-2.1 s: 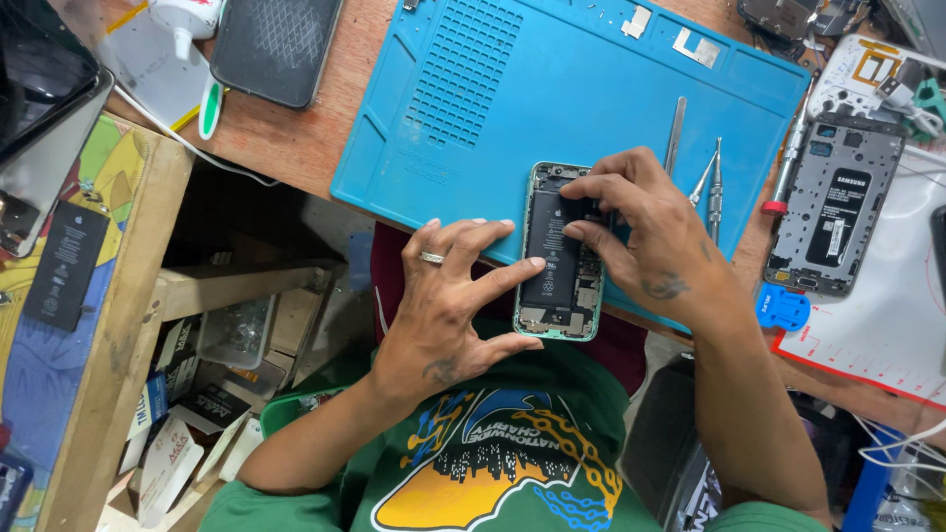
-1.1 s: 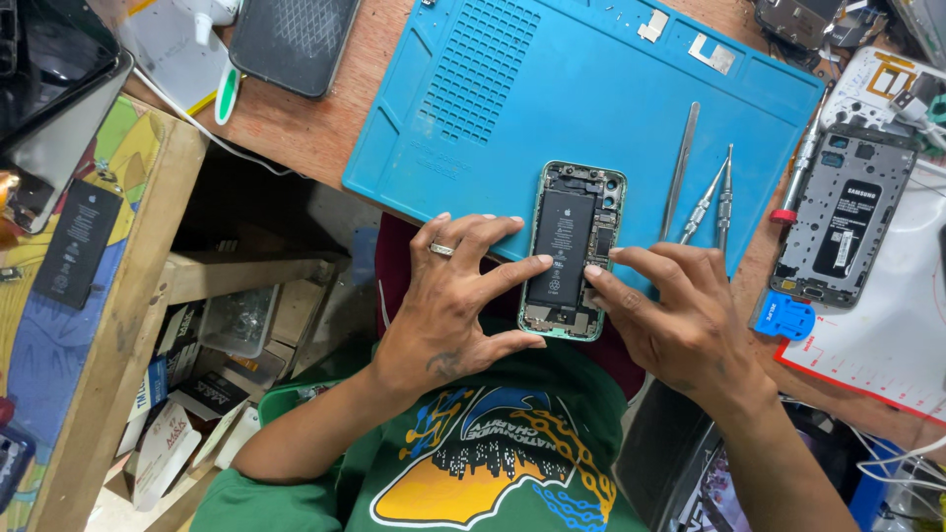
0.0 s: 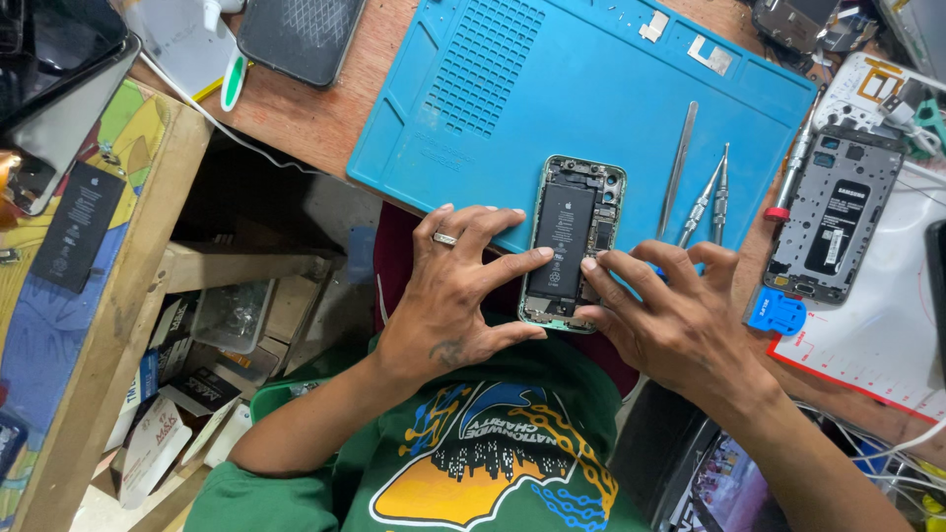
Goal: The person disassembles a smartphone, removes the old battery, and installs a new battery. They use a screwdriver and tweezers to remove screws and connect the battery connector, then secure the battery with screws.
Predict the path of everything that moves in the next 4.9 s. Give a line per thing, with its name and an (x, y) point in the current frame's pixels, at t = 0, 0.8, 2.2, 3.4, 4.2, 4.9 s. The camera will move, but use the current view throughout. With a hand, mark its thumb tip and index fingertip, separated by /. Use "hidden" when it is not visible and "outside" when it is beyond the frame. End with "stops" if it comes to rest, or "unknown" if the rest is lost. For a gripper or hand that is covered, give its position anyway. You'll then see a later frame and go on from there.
small black phone component: hidden hidden hidden outside outside (517, 107)
left hand: (541, 343)/(546, 255) (541, 344)/(547, 258) (543, 351)/(532, 222) outside outside (503, 110)/(508, 96)
right hand: (582, 316)/(587, 266) (588, 304)/(594, 270) (621, 272)/(639, 209) (671, 228)/(683, 207) (670, 235)/(684, 208) (675, 231)/(691, 202)

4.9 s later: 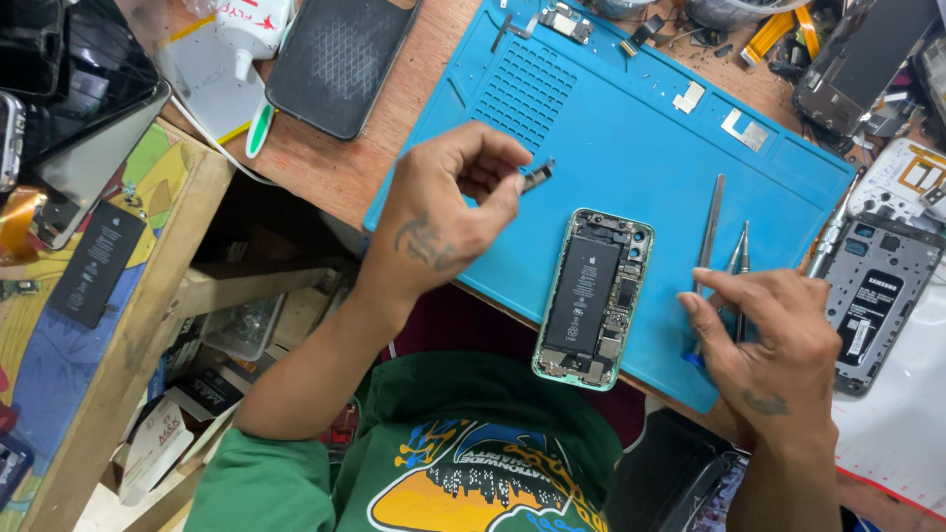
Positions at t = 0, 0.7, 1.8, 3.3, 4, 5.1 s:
small black phone component: (537, 176) (582, 268) (527, 242) (567, 354) (556, 352) (571, 352)
left hand: (522, 178)/(528, 163) (573, 266)/(576, 249) (511, 253)/(514, 235) (544, 373)/(544, 334) (536, 380)/(537, 324) (542, 383)/(559, 354)
right hand: (685, 297)/(703, 271) (593, 287)/(590, 249) (592, 210)/(590, 193) (587, 374)/(594, 348) (568, 376)/(574, 349) (622, 361)/(626, 339)

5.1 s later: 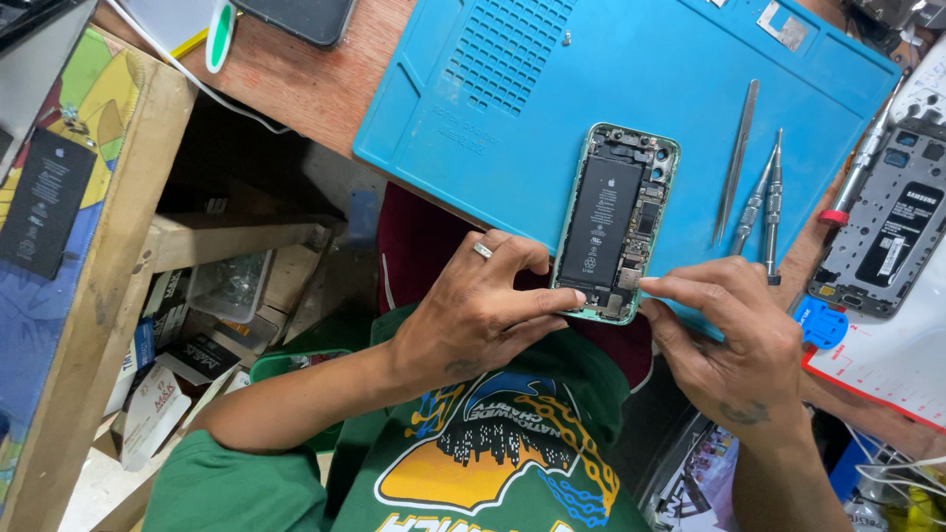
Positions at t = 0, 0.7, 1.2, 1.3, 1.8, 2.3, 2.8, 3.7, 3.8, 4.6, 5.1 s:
metal tweezers: (736, 160) (736, 160) (736, 160) (744, 152) (819, 285) (727, 343) (709, 332) (706, 333) stops
right hand: (645, 306)/(651, 281) (793, 244)/(808, 231) (710, 201)/(745, 165) (721, 186)/(746, 162) (789, 284)/(794, 281) (654, 323)/(698, 313) (634, 317)/(674, 306) stops

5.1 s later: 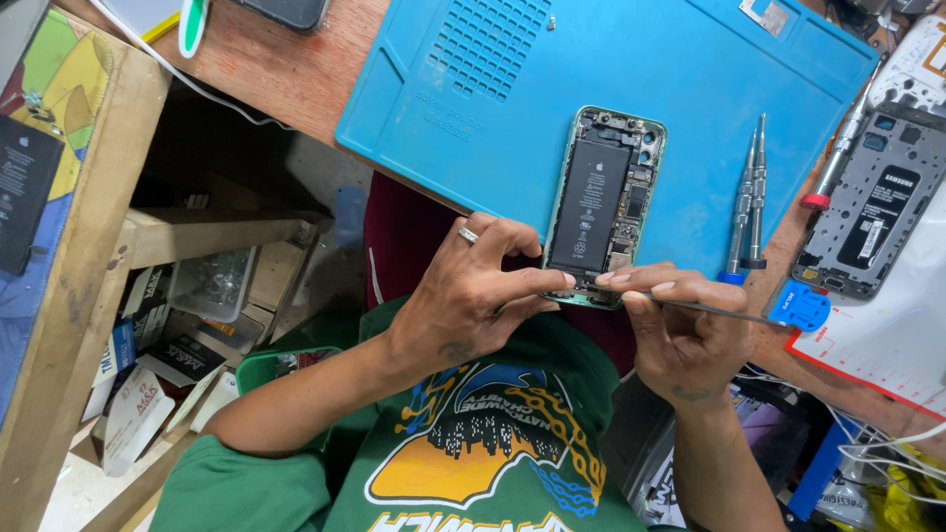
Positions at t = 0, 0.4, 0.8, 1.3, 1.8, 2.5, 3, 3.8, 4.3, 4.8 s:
left hand: (551, 312)/(565, 283) (550, 311)/(566, 281) (551, 312)/(565, 283) (552, 311)/(565, 281) (552, 310)/(564, 282) (553, 311)/(563, 280) (553, 309)/(563, 281) (554, 309)/(563, 280) (551, 308)/(564, 277) (559, 292)/(572, 263)

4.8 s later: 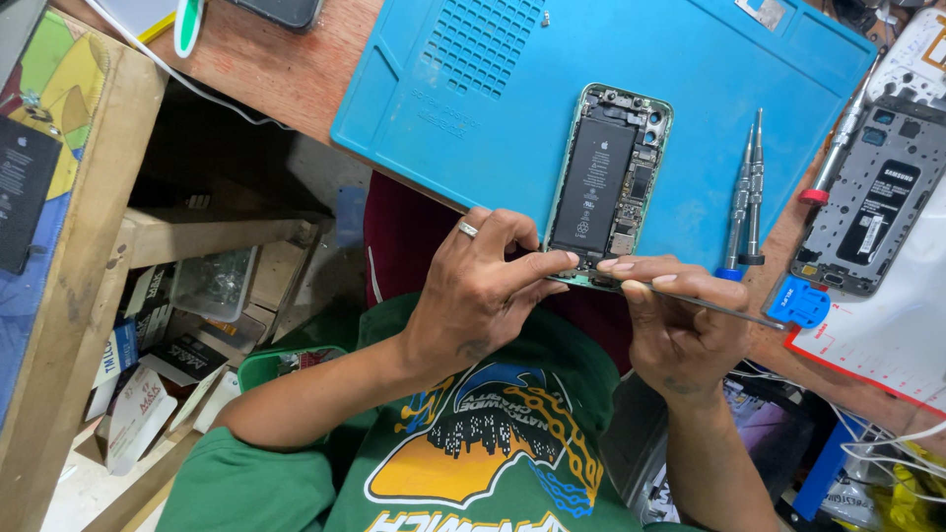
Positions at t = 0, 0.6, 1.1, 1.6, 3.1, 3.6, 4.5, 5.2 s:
metal tweezers: (692, 301) (689, 305) (693, 305) (695, 306) (690, 179) stops
blue-capped screwdriver: (739, 204) (739, 204) (739, 204) (739, 204) (739, 204) (739, 204) (722, 79) outside
left hand: (557, 289)/(569, 259) (560, 288)/(571, 257) (562, 292)/(569, 261) (561, 290)/(568, 260) (563, 286)/(560, 251) (562, 282)/(558, 252) (453, 86)/(457, 55) (438, 85)/(440, 56)
right hand: (628, 284)/(667, 278) (624, 284)/(665, 281) (628, 286)/(668, 280) (628, 286)/(668, 280) (668, 213)/(699, 177) (735, 241)/(769, 229) (721, 141)/(705, 84) outside

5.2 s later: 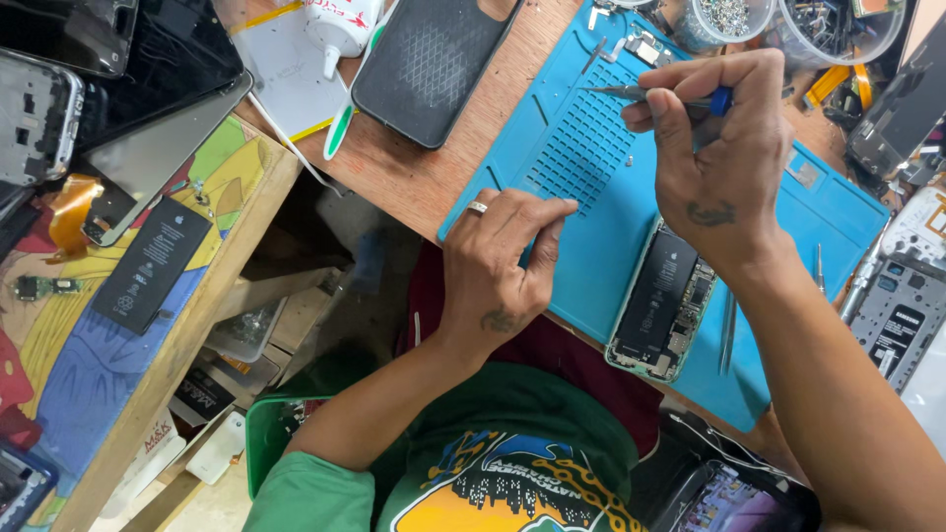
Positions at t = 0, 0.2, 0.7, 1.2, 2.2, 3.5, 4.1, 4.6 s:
blue-capped screwdriver: (658, 96) (650, 91) (742, 241) (736, 303) (765, 316) (810, 310) stops
red-capped screwdriver: (862, 287) (862, 287) (862, 287) (862, 287) (862, 287) (875, 294) (882, 312) (822, 331)
left hand: (558, 222)/(568, 204) (558, 222)/(567, 205) (588, 224)/(581, 200) (660, 273)/(651, 255) (651, 276)/(650, 265) stops
right hand: (655, 89)/(695, 95) (650, 87)/(686, 87) (747, 240)/(818, 256) (744, 330)/(810, 365) (776, 326)/(853, 332) (845, 336)/(853, 324) (908, 390)/(922, 373) (886, 388)/(867, 372)

